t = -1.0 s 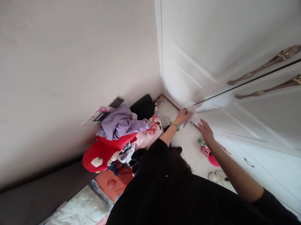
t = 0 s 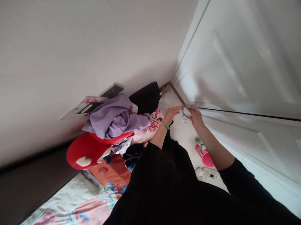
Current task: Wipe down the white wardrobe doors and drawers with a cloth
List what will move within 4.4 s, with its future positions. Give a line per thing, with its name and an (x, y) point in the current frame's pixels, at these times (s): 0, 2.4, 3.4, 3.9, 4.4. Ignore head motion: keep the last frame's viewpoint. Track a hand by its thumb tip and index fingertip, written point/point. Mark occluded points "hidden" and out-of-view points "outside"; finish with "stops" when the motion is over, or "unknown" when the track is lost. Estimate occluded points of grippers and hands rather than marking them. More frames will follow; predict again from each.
gray cloth with blue trim: (187, 112) outside hidden hidden hidden
left hand: (178, 104)/(180, 105) outside unknown

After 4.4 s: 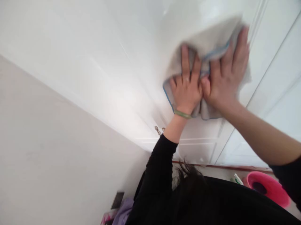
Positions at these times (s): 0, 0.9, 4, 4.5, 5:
gray cloth with blue trim: (206, 66) (156, 57) hidden hidden outside
right hand: (200, 74)/(207, 46) (143, 61)/(138, 34) unknown

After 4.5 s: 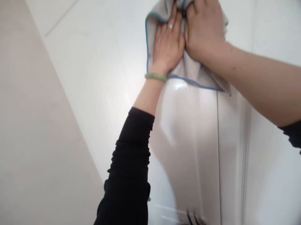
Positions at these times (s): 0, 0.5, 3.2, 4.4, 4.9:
gray cloth with blue trim: (187, 47) (193, 111) (200, 99) outside (165, 125)
left hand: (176, 37)/(177, 13) (188, 109)/(187, 94) (197, 120)/(196, 100) outside (160, 125)/(162, 116)
right hand: (182, 20)/(185, 6) (189, 105)/(185, 87) (196, 90)/(195, 85) (199, 216)/(198, 219) unknown

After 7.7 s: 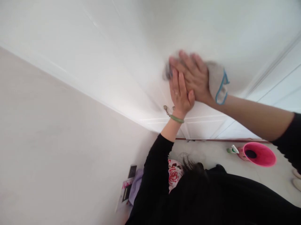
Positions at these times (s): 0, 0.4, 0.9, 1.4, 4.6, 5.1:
gray cloth with blue trim: (205, 77) (205, 115) (210, 117) (275, 111) outside hidden
left hand: (193, 90)/(183, 71) (199, 120)/(188, 111) (201, 121)/(190, 115) (264, 125)/(245, 110) (289, 98)/outside unknown
right hand: (176, 85)/(169, 77) (188, 116)/(179, 113) (194, 122)/(186, 119) (253, 106)/(247, 109) (276, 68)/(287, 53) unknown

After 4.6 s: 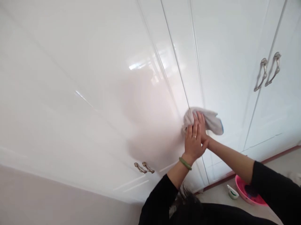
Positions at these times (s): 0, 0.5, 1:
gray cloth with blue trim: (202, 120) (190, 83) (170, 8)
left hand: (208, 137)/(201, 121) (194, 104)/(183, 86) (188, 44)/(166, 16)
right hand: (187, 125)/(188, 117) (169, 90)/(173, 70) (143, 32)/outside

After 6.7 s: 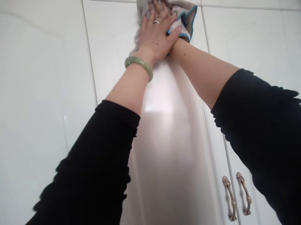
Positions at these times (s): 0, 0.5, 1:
gray cloth with blue trim: (168, 19) (180, 25) (188, 40)
left hand: (178, 32)/(177, 16) (190, 42)/(187, 27) (196, 59)/(196, 40)

